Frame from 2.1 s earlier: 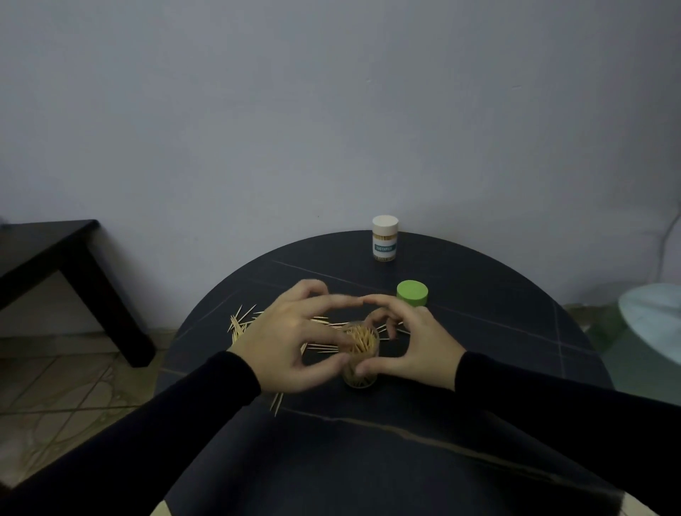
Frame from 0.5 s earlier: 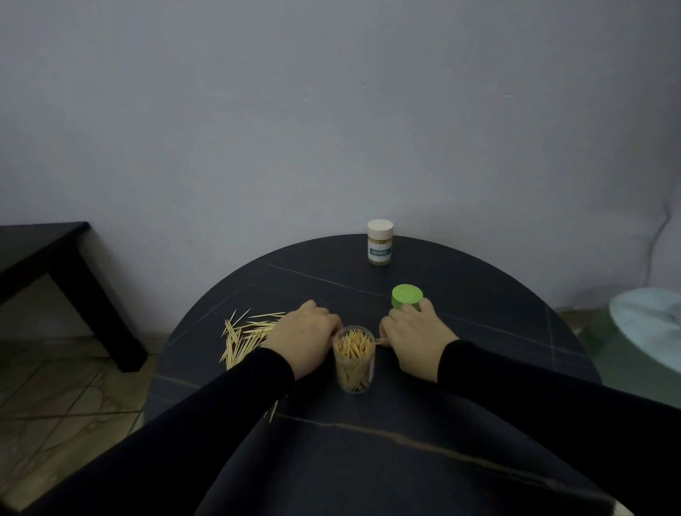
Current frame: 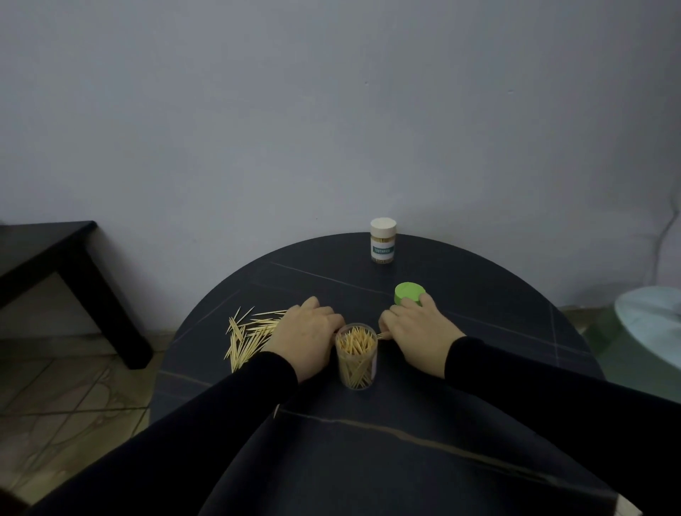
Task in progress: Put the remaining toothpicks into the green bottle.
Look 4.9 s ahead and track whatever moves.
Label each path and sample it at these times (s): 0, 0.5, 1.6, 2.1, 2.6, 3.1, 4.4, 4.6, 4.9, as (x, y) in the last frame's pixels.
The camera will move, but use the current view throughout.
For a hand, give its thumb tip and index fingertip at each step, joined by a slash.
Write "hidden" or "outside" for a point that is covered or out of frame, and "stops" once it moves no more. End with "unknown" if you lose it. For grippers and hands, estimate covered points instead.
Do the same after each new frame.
pile of loose toothpicks: (251, 338) (251, 338) (251, 338) (251, 338) (251, 338) (251, 338) (243, 344) (257, 334) (272, 332)
small bunch of toothpicks: (339, 333) (334, 325) (352, 317) (349, 336) hidden hidden hidden hidden hidden
small bunch of toothpicks: (383, 335) (368, 315) (360, 319) (362, 335) hidden hidden hidden hidden hidden
left hand: (344, 327)/(350, 320) (331, 313)/(333, 313) (354, 325)/(360, 324) (341, 331)/(357, 308) (363, 340)/(375, 322) (341, 374)/(355, 333) (257, 340)/(244, 330) (257, 364)/(255, 323) (273, 355)/(277, 319)
right hand: (392, 327)/(383, 322) (374, 308)/(365, 306) (358, 324)/(358, 323) (350, 368)/(344, 316) (350, 363)/(347, 336) (349, 364)/(347, 335) (273, 358)/(259, 344) (292, 339)/(287, 332) (314, 333)/(310, 320)

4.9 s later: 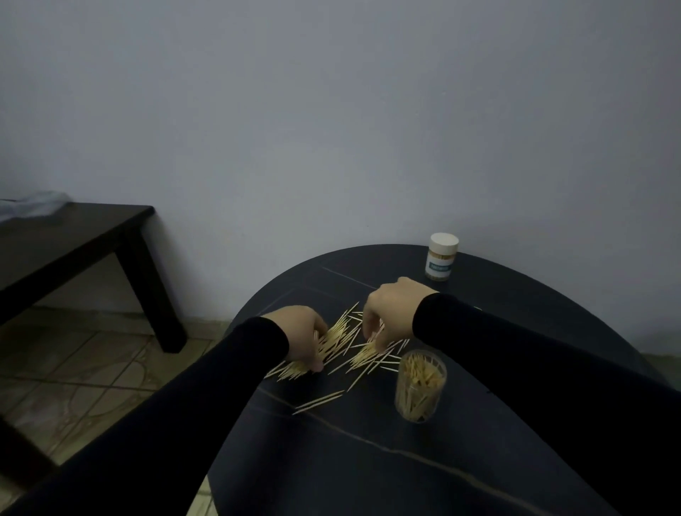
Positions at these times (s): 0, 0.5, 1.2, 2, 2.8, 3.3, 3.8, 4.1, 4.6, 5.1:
pile of loose toothpicks: (336, 345) (325, 354) (344, 351) (370, 342) (453, 353) stops
small bunch of toothpicks: hidden hidden hidden (361, 338) (381, 341) (401, 320) (421, 319) (415, 347) (421, 355) (425, 365)
small bunch of toothpicks: hidden hidden hidden (381, 343) (420, 337) (443, 313) (443, 326) (435, 346) (429, 359) (436, 363)
left hand: (327, 366)/(329, 328) (276, 389)/(269, 354) (339, 398)/(328, 325) (363, 346)/(359, 333) (382, 329)/(377, 333) (398, 321)/(398, 324) (433, 334)/(432, 334) (426, 360)/(417, 360) (429, 357)/(427, 352) (440, 364)/(439, 356)
right hand: (371, 349)/(365, 334) (351, 366)/(341, 334) (376, 363)/(360, 336) (383, 342)/(380, 333) (419, 327)/(410, 319) (436, 317)/(430, 309) (440, 334)/(428, 320) (440, 347)/(427, 340) (428, 350)/(419, 344) (430, 384)/(422, 342)

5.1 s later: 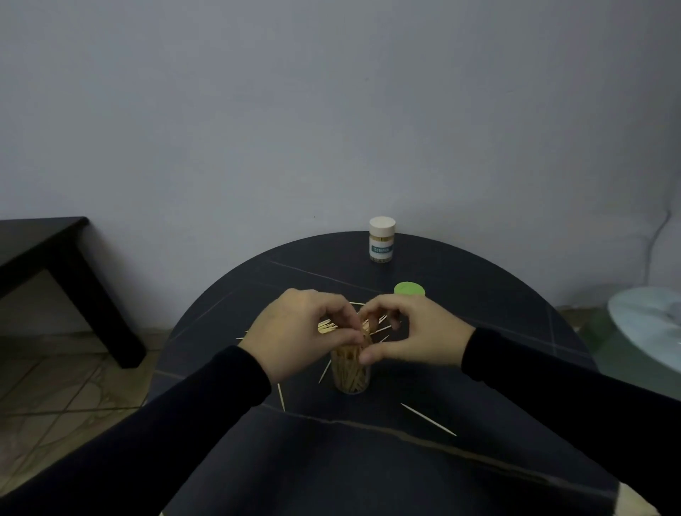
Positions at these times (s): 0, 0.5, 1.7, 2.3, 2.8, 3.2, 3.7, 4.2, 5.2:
pile of loose toothpicks: (327, 327) (327, 327) (327, 327) (327, 327) (324, 333) (333, 330) (335, 329) (342, 328) (350, 327)
single toothpick: (429, 419) (429, 419) (429, 419) (398, 371) hidden hidden hidden hidden hidden
left hand: (365, 336)/(364, 328) (345, 348)/(386, 325) (355, 351)/(372, 347) (291, 401)/(268, 381) (277, 380)/(269, 366) (329, 344)/(308, 328) (319, 342)/(314, 322) (331, 330)/(324, 326) (319, 319)/(319, 318)
right hand: (358, 355)/(351, 318) (360, 369)/(350, 340) (375, 382)/(364, 344) (398, 368)/(394, 366) (363, 339)/(350, 324) (358, 329)/(350, 318) (359, 331)/(349, 313) (364, 325)/(359, 317) (393, 311)/(382, 302)

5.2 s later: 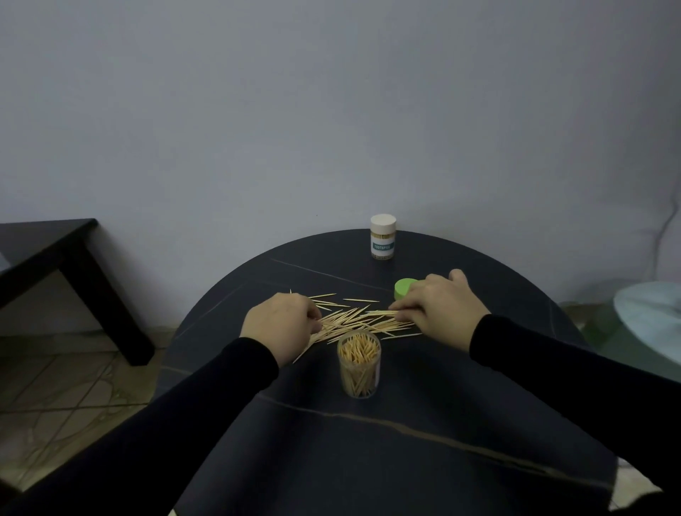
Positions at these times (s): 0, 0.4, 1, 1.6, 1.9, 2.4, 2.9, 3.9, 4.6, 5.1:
small bunch of toothpicks: hidden hidden (314, 329) (331, 283) (348, 281) (354, 281) (352, 299) (360, 323) (359, 339) (360, 339)
small bunch of toothpicks: (383, 313) (376, 308) (374, 322) (367, 277) (371, 278) (371, 278) (369, 308) (368, 315) (368, 335) (372, 339)
left hand: (320, 315)/(320, 315) (318, 314)/(317, 315) (309, 324)/(309, 326) (326, 292)/(326, 287) (345, 292)/(353, 290) (354, 295)/(366, 290) (355, 317)/(369, 313) (363, 334)/(366, 333) (366, 331)/(372, 316) (349, 324)/(368, 310)
right hand: (393, 307)/(382, 298) (387, 305)/(380, 301) (377, 317)/(375, 314) (375, 289)/(364, 285) (368, 286)/(357, 282) (364, 291)/(355, 289) (360, 322)/(362, 322) (357, 325)/(357, 324) (355, 357)/(357, 326) (361, 361)/(359, 333)

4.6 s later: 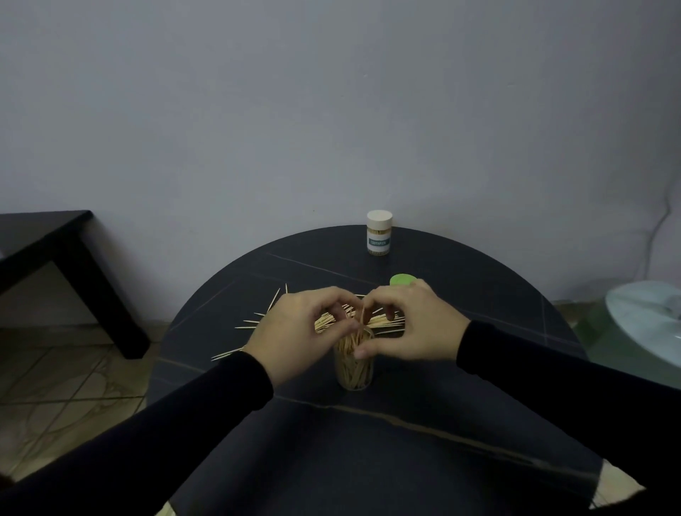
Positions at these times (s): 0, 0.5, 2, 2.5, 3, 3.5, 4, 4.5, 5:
pile of loose toothpicks: (332, 319) (332, 319) (332, 319) (321, 316) (344, 315) (352, 323) (354, 324) (349, 325) (338, 329)
left hand: (360, 323)/(366, 309) (343, 317)/(363, 304) (320, 290)/(330, 285) (302, 286)/(282, 295) (344, 319)/(335, 300) (343, 327)/(343, 314) (346, 319)/(345, 317) (334, 308)/(335, 309) (328, 305)/(331, 305)
right hand: (348, 349)/(351, 319) (354, 354)/(353, 326) (369, 304)/(363, 297) (335, 294)/(340, 283) (363, 337)/(355, 305) (369, 324)/(364, 311) (372, 319)/(369, 317) (378, 309)/(373, 307) (374, 304)/(370, 300)

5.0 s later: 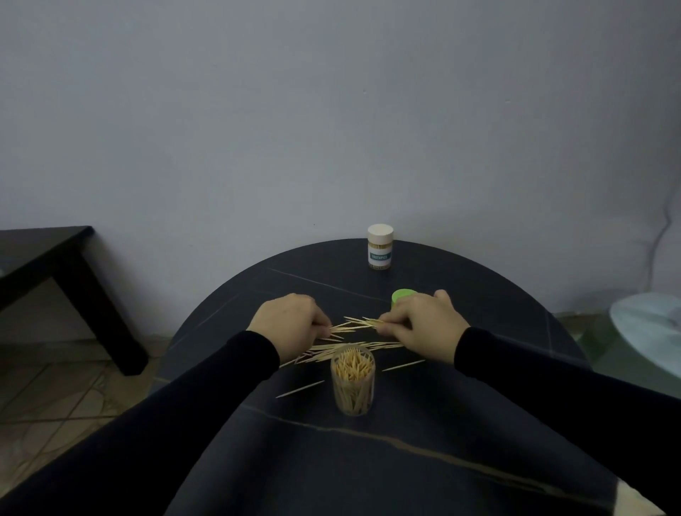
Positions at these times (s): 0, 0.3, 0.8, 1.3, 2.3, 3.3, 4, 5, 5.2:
small bunch of toothpicks: (336, 329) (336, 335) (340, 312) (330, 275) (345, 334) (358, 353) hidden hidden hidden
small bunch of toothpicks: (367, 322) (368, 330) (371, 312) (370, 290) (354, 359) (365, 356) hidden hidden hidden
left hand: (330, 323)/(333, 322) (329, 330)/(330, 331) (337, 315)/(337, 314) (331, 274)/(335, 265) (347, 342)/(350, 335) (355, 362)/(365, 353) (367, 381)/(384, 345) (360, 367)/(370, 357) (355, 355)/(369, 325)
right hand: (377, 321)/(372, 317) (376, 324)/(374, 326) (378, 310)/(377, 307) (367, 294)/(358, 287) (346, 360)/(347, 359) (353, 400)/(351, 369) (348, 391)/(344, 361) (351, 397)/(339, 363) (353, 399)/(344, 364)

